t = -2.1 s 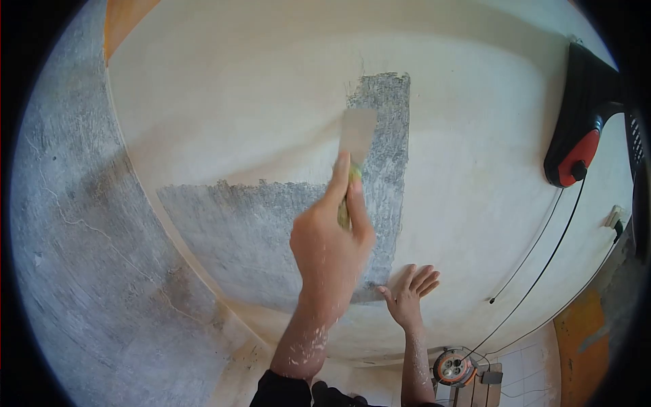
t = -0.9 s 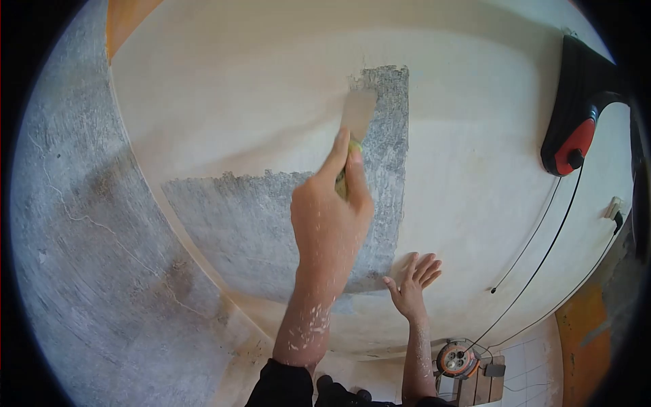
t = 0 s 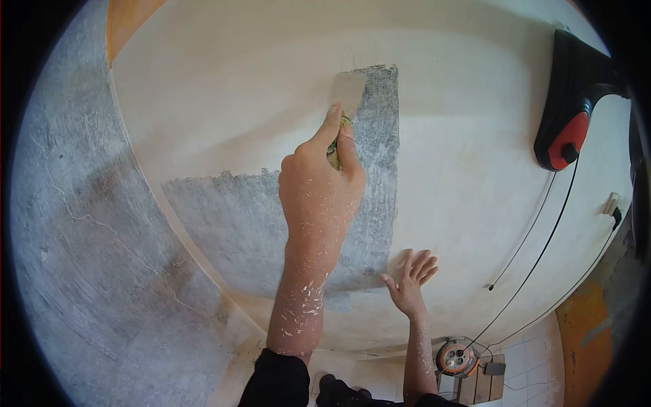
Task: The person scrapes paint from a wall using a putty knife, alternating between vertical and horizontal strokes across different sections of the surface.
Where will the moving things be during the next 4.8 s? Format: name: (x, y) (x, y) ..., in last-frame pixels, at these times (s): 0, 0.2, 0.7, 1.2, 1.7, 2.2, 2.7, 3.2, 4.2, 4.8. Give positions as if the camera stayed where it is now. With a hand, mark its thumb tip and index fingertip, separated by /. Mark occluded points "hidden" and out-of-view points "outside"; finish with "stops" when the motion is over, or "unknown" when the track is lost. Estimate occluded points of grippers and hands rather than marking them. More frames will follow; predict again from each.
putty knife with green-yellow handle: (343, 118) (342, 117) (345, 114) (345, 121) (354, 123) (364, 111) (329, 93) (325, 152) (336, 137) (343, 155)
left hand: (347, 134)/(336, 120) (343, 131)/(334, 115) (348, 137)/(338, 120) (352, 135)/(342, 121) (361, 136)/(350, 119) (371, 127)/(358, 108) (338, 118)/(323, 100) (332, 174)/(318, 147) (344, 157)/(331, 135) (351, 171)/(338, 154)

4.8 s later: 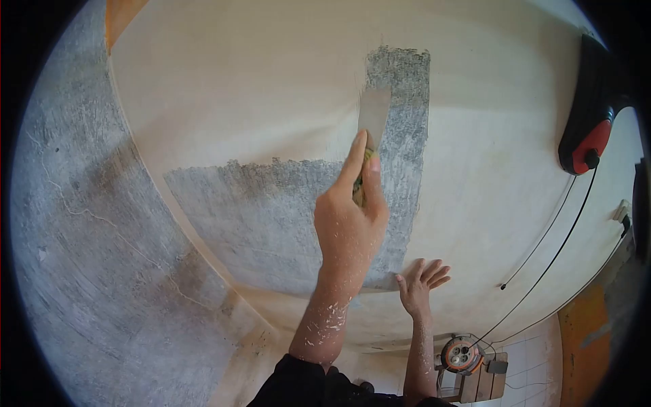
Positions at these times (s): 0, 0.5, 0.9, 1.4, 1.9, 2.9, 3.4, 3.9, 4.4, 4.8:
putty knife with green-yellow handle: (368, 146) (365, 141) (362, 154) (356, 145) (358, 140) (363, 116) (357, 114) (365, 107) (362, 103) (364, 111)
left hand: (378, 164)/(361, 145) (375, 160)/(359, 140) (369, 167)/(354, 144) (365, 155)/(349, 134) (365, 152)/(351, 133) (374, 136)/(355, 118) (363, 131)/(347, 108) (374, 122)/(357, 104) (365, 121)/(348, 100) (375, 116)/(357, 98)

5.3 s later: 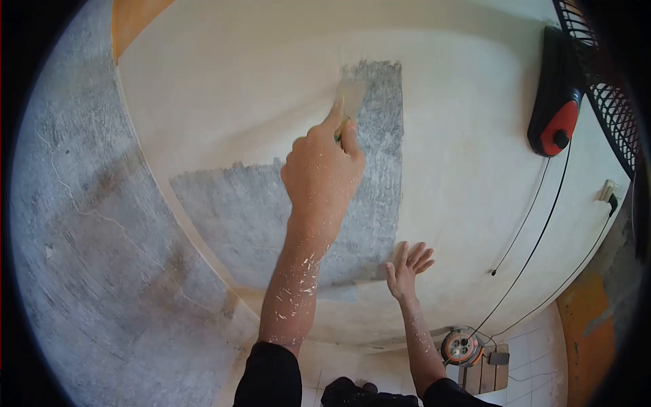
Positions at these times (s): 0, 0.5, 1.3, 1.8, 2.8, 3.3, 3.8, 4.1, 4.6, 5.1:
putty knife with green-yellow handle: (346, 116) (345, 114) (355, 96) (357, 159) (357, 254) (356, 235) (330, 233) (300, 204) (293, 200) (292, 213)
left hand: (348, 116)/(335, 99) (350, 123)/(337, 109) (363, 110)/(348, 96) (363, 158)/(348, 140) (364, 256)/(351, 240) (360, 237)/(346, 221) (336, 236)/(323, 218) (311, 218)/(299, 200) (302, 213)/(291, 195) (300, 216)/(289, 196)
right hand: (384, 263)/(405, 242) (388, 243)/(396, 224) (392, 241)/(396, 224) unknown

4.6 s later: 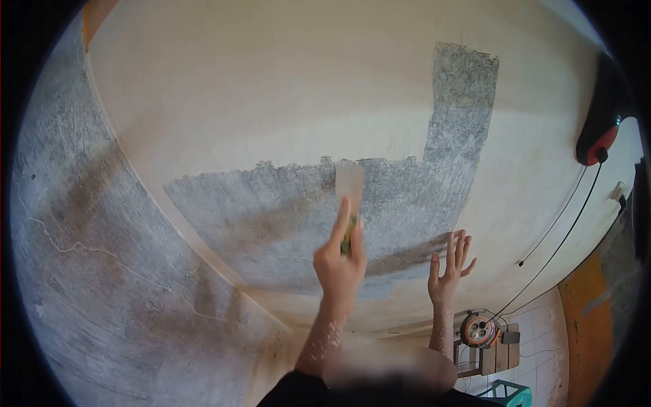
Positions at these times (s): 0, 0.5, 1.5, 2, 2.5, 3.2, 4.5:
putty knife with green-yellow handle: (348, 211) (350, 229) (373, 237) (420, 218) (427, 220) (423, 194) (428, 214)
left hand: (361, 228)/(344, 204) (360, 232)/(344, 206) (386, 257)/(369, 224) (271, 237)/(277, 226) (255, 225)/(269, 227) (252, 220)/(265, 231) (252, 223)/(268, 236)
right hand: (436, 255)/(451, 234) (436, 253)/(452, 233) (387, 269)/(378, 254) (407, 248)/(425, 217) (419, 241)/(433, 214) (416, 224)/(428, 198) (422, 229)/(438, 207)

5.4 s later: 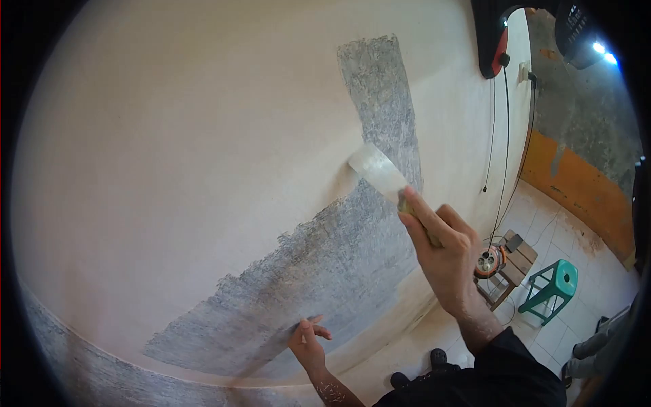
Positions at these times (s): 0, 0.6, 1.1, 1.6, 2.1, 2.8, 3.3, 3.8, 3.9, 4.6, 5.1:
putty knife with green-yellow handle: (401, 196) (403, 219) (397, 225) (403, 189) (414, 182) (419, 176) (415, 219) (406, 213) (402, 201) (406, 214) (408, 218)
left hand: (302, 322)/(321, 323) (303, 320)/(324, 331) (305, 320)/(322, 326) (304, 320)/(324, 329) (302, 319)/(323, 330) (299, 321)/(323, 333) (300, 320)/(320, 326) (294, 322)/(319, 326) (292, 322)/(319, 326) stops
right hand: (409, 230)/(412, 204) (408, 238)/(412, 211) (405, 247)/(407, 218) (409, 217)/(411, 187) (415, 203)/(416, 173) (420, 193)/(428, 163) (417, 228)/(418, 250) (414, 213)/(421, 247) (414, 208)/(421, 242) (411, 218)/(421, 250) (412, 219)/(420, 253)

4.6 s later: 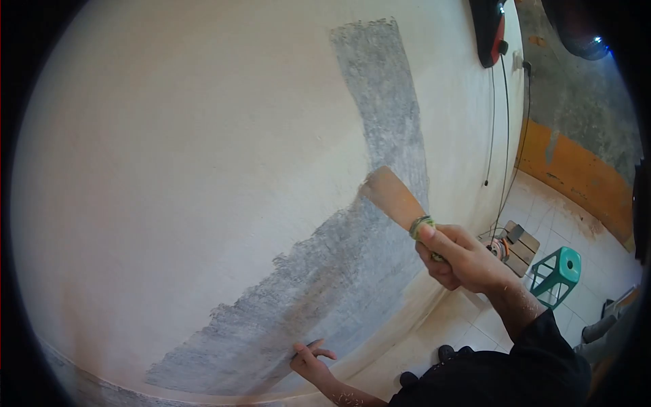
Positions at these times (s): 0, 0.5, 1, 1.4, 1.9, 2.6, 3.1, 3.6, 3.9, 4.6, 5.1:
putty knife with green-yellow handle: (416, 222) (418, 226) (422, 224) (415, 215) (425, 221) (429, 208) (426, 213) (428, 192) (419, 197) (413, 206) (415, 190)
left hand: (296, 343)/(323, 343) (294, 344)/(323, 344) (294, 341)/(323, 339) (294, 344)/(323, 342) (297, 344)/(324, 339) (316, 340)/(336, 334) (328, 341)/(345, 336) (345, 334)/(358, 332) (353, 329)/(366, 327) (331, 348)/(345, 344) (328, 347)/(344, 344)
right hand: (422, 226)/(434, 261) (424, 228)/(433, 264) (425, 219)/(431, 256) (423, 214)/(430, 255) (426, 213)/(435, 253) (429, 204)/(447, 246) (429, 201)/(440, 245) (438, 187)/(451, 232) (431, 192)/(448, 239) (423, 204)/(439, 248) (424, 183)/(441, 230)

